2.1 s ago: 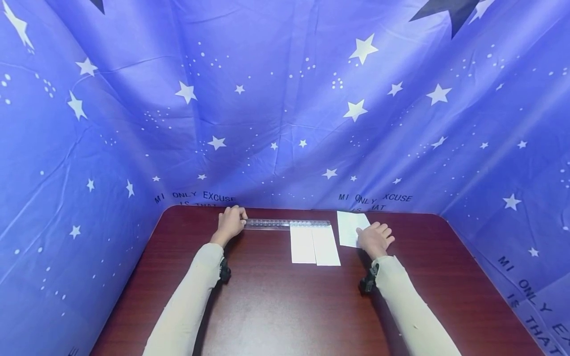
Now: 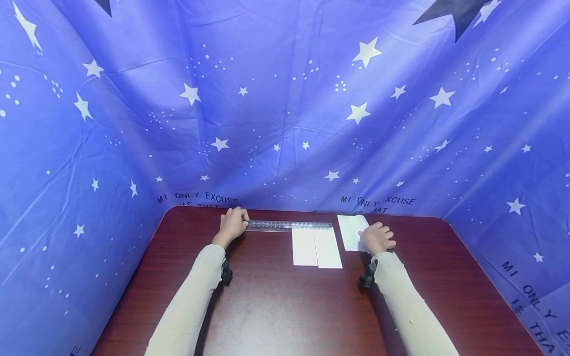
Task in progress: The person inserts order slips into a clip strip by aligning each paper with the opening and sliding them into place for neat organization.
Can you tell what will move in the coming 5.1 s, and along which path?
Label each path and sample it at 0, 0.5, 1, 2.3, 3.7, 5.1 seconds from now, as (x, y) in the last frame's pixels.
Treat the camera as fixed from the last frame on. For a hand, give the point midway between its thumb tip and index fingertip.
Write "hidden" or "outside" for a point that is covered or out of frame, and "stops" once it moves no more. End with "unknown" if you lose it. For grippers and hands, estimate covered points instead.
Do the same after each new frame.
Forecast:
white paper order slip: (355, 233) (355, 233) (357, 233) (369, 235) (329, 228) (270, 250)
right hand: (380, 230) (379, 230) (378, 229) (392, 245) (349, 236) (287, 252)

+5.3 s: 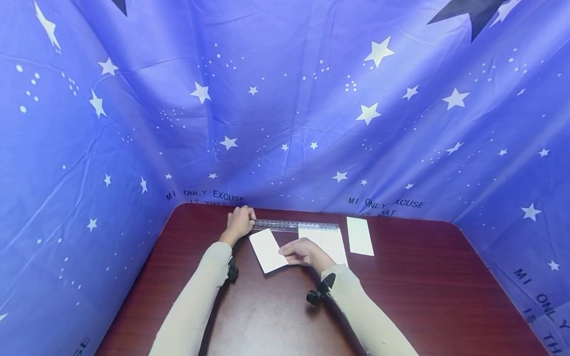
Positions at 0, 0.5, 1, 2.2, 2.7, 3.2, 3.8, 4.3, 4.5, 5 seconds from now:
white paper order slip: (268, 251) (256, 250) (254, 249) (251, 244) stops
right hand: (287, 254) (274, 252) (271, 250) (267, 243) stops

